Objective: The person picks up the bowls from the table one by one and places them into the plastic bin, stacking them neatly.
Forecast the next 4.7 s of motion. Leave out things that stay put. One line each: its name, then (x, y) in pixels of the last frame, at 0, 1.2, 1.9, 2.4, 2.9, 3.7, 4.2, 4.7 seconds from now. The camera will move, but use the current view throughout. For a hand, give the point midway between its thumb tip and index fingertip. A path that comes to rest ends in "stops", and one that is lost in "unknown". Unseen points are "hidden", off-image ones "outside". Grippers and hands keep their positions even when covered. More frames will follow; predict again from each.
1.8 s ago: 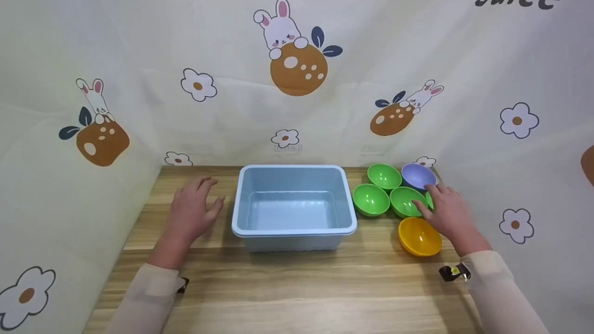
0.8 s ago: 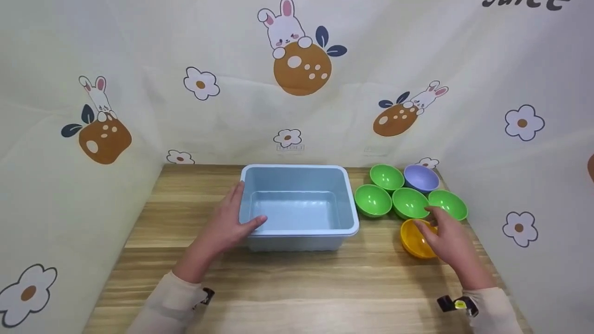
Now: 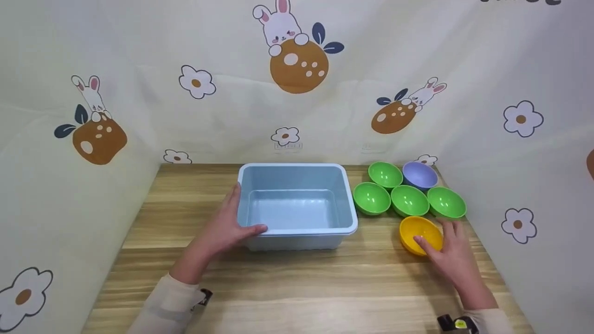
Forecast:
yellow plastic bowl: (420, 236) (419, 235) (420, 235) (415, 228) (406, 219) (387, 200) (374, 194) (354, 189)
right hand: (422, 230) (417, 235) (417, 233) (412, 227) (404, 219) (383, 202) (370, 196) (350, 191)

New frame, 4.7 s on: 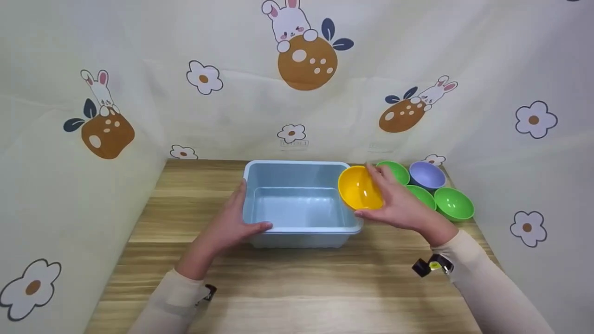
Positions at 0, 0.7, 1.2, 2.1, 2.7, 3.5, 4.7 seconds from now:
yellow plastic bowl: (361, 188) (334, 181) (318, 181) (292, 180) (282, 182) (274, 190) (272, 205)
right hand: (356, 190) (327, 183) (311, 183) (285, 183) (275, 185) (268, 193) (267, 207)

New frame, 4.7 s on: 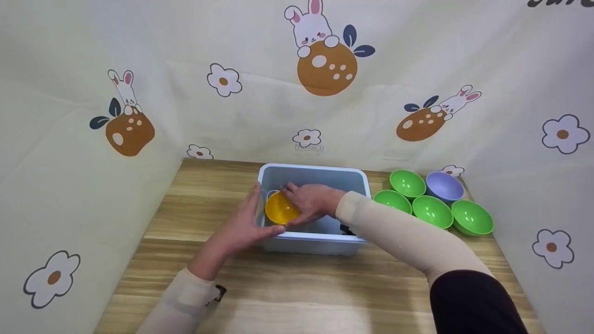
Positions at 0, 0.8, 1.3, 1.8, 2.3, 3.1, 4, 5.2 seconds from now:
right hand: (279, 211) (277, 212) (278, 212) (292, 202) (339, 187) (416, 203) (470, 209) (470, 218)

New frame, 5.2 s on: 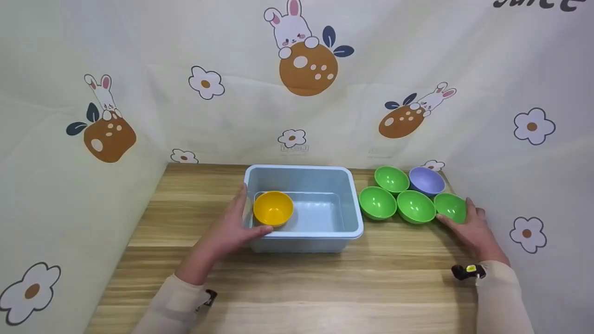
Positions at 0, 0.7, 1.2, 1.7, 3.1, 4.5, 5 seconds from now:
green plastic bowl: (452, 209) (452, 209) (456, 207) (453, 205) (409, 185) (335, 180) (313, 183)
right hand: (452, 210) (451, 209) (456, 208) (454, 206) (406, 185) (330, 181) (309, 184)

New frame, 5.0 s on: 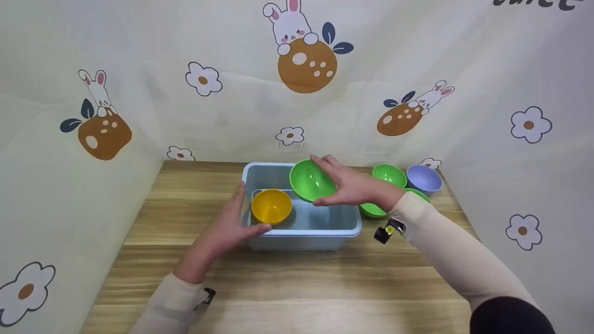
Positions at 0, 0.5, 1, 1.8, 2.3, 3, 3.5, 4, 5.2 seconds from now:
green plastic bowl: (313, 181) (296, 179) (287, 181) (281, 180) (277, 184) (272, 196) (270, 199) (270, 202) (269, 206)
right hand: (307, 182) (290, 181) (280, 181) (275, 181) (272, 186) (267, 198) (265, 201) (264, 204) (265, 208)

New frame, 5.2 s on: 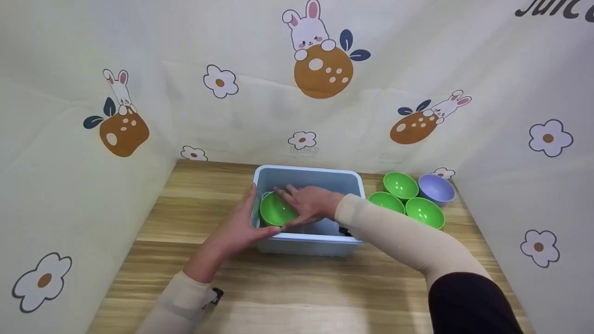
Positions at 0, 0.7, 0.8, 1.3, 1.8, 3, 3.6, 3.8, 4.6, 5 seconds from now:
right hand: (274, 211) (288, 201) (293, 195) (331, 186) (379, 199) (426, 215) (421, 216) stops

